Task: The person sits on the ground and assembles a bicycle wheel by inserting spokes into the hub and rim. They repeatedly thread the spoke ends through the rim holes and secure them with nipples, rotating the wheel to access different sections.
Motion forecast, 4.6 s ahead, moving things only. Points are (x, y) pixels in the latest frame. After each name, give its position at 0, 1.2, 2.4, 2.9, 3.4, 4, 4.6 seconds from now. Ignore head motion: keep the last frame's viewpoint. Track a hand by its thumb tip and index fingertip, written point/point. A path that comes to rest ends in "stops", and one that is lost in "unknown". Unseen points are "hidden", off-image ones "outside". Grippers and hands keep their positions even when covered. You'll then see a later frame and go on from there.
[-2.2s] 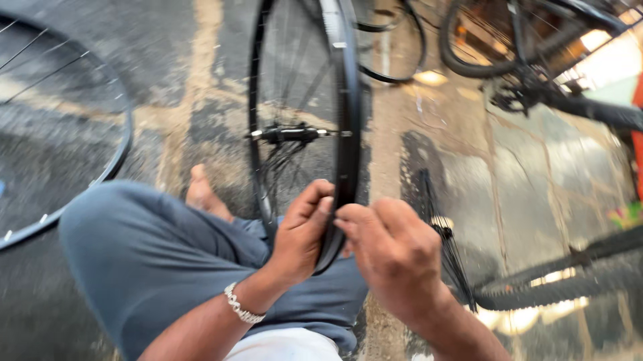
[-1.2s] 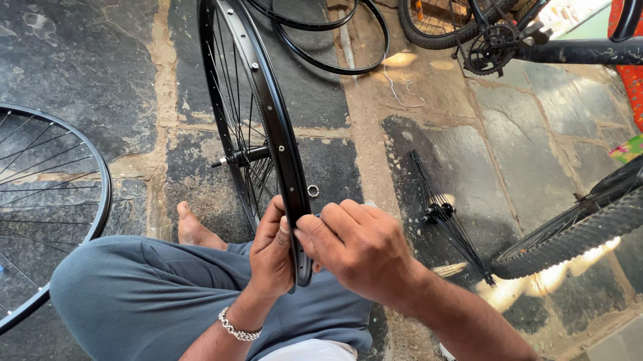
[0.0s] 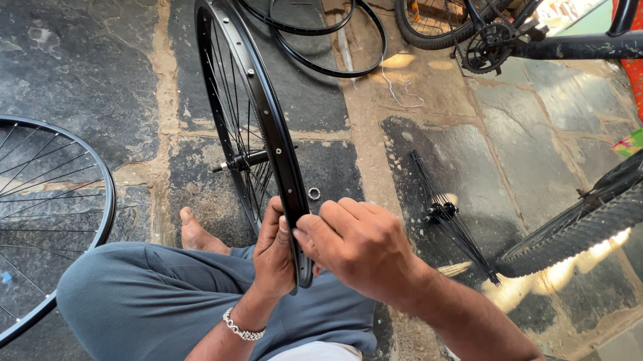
black partly laced bicycle wheel: (253, 157) (256, 158) (261, 158) (264, 157) (271, 154) (272, 159) (273, 161)
left hand: (280, 219)/(298, 213) (285, 218)/(300, 213) (289, 219)/(305, 213) (292, 219)/(307, 214) (300, 215)/(312, 208) (332, 188)/(347, 197) (343, 253)/(338, 246)
right hand: (301, 239)/(304, 221) (306, 235)/(312, 222) (312, 231)/(319, 222) (315, 230)/(321, 221) (333, 224)/(346, 219) (353, 311)/(339, 305) (377, 252)/(364, 242)

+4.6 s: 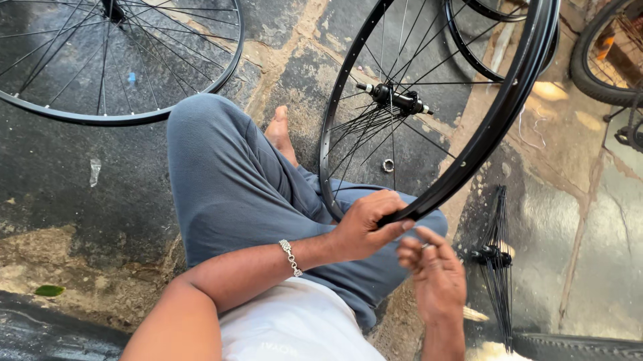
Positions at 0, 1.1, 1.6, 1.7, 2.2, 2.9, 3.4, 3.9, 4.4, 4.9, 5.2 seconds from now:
small silver spoke nipple: (424, 245) hidden (440, 224) (438, 225) (426, 222) (409, 219) (408, 218) hidden hidden hidden hidden
left hand: (412, 225)/(409, 217) (416, 186)/(409, 197) (405, 192)/(410, 205) (404, 192)/(410, 206) (402, 191)/(407, 204) (404, 192)/(408, 205) (408, 192)/(412, 207) (397, 193)/(401, 202) (386, 192)/(391, 199) (386, 190)/(391, 199) (390, 188)/(396, 198)
right hand: (430, 248)/(421, 231) (469, 196)/(451, 193) (445, 224)/(442, 217) (440, 232)/(443, 222) (399, 281)/(386, 283) (404, 223)/(419, 221) (405, 221)/(420, 217) (407, 222)/(415, 215) (395, 216)/(409, 206) stops

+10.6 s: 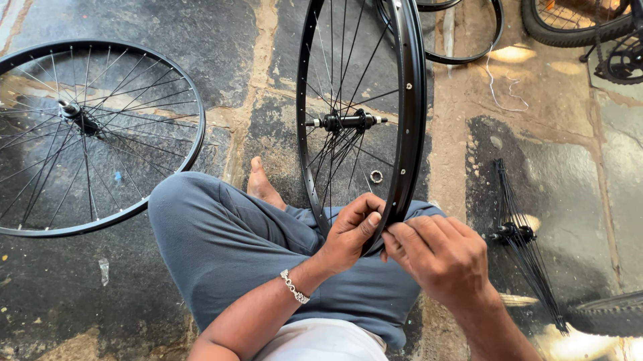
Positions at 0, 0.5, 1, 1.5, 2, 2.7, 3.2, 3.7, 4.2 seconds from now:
black partly laced bicycle wheel: (352, 121) (353, 123) (353, 121) (342, 112) (344, 116) (347, 121) (343, 123) (332, 123) (323, 125)
left hand: (374, 216)/(388, 217) (377, 215)/(390, 216) (413, 177)/(424, 186) (346, 166)/(328, 156) (331, 166)/(322, 161) (328, 166)/(319, 164) (308, 175)/(303, 180) (310, 196)/(310, 191) (314, 188)/(316, 177)
right hand: (386, 239)/(396, 231) (388, 234)/(400, 228) (377, 249)/(386, 223) (379, 231)/(390, 212) (375, 237)/(385, 218) (361, 244)/(370, 225) (327, 254)/(337, 232) (316, 270)/(324, 241) (320, 164)/(316, 147)

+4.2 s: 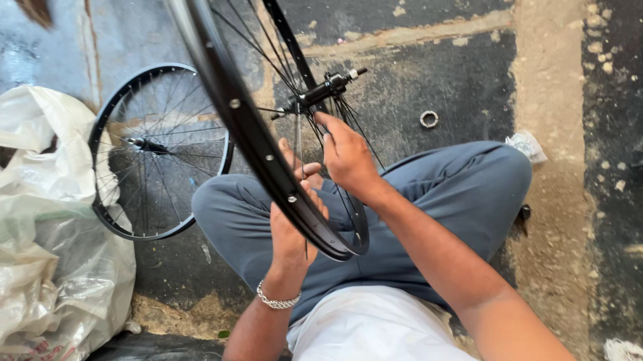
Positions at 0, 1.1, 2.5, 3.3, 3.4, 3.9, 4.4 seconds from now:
black partly laced bicycle wheel: (311, 96) (309, 94) (334, 85) (336, 74) (337, 74) (329, 79) (306, 92)
left hand: (305, 180)/(313, 162) (300, 181)/(313, 168) (307, 175)/(322, 167) (335, 162)/(348, 156) (349, 162)/(361, 163) (373, 172)/(379, 163) (369, 162)/(376, 159)
right hand: (329, 138)/(322, 118) (321, 126)/(313, 110) (359, 147)/(354, 149) (379, 147)/(372, 132) (381, 146)/(374, 129) (388, 183)/(385, 147) (434, 236)/(403, 161)

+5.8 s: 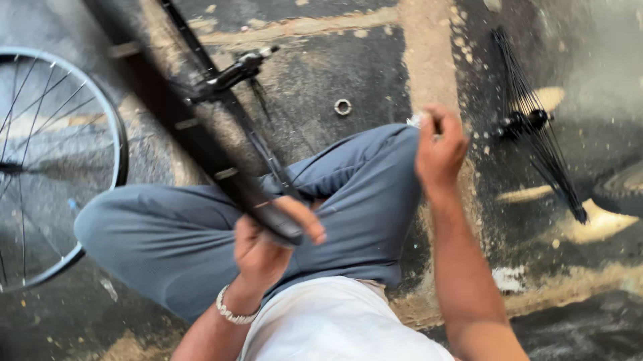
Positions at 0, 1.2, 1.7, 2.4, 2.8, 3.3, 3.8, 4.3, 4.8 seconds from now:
black partly laced bicycle wheel: (219, 82) (198, 68) (180, 79) (174, 98) (167, 113) (154, 124) (149, 125) (161, 112) (172, 112)
small silver spoke nipple: hidden hidden hidden (443, 131) (452, 111) (388, 132) (266, 214) (223, 233) hidden
left hand: (272, 224)/(295, 224) (185, 219)/(207, 197) (212, 196)/(244, 175) (222, 194)/(255, 177) (224, 200)/(258, 198) (219, 201)/(255, 200) (225, 194)/(257, 198) (242, 191)/(262, 197) (211, 223)/(222, 201)
right hand: (423, 123)/(423, 118) (401, 122)/(400, 124) (404, 106)/(408, 117) (446, 124)/(440, 126) (458, 109)/(453, 106) (400, 131)/(394, 136) (265, 221)/(278, 207) (229, 237)/(232, 233) (212, 267)/(183, 240)

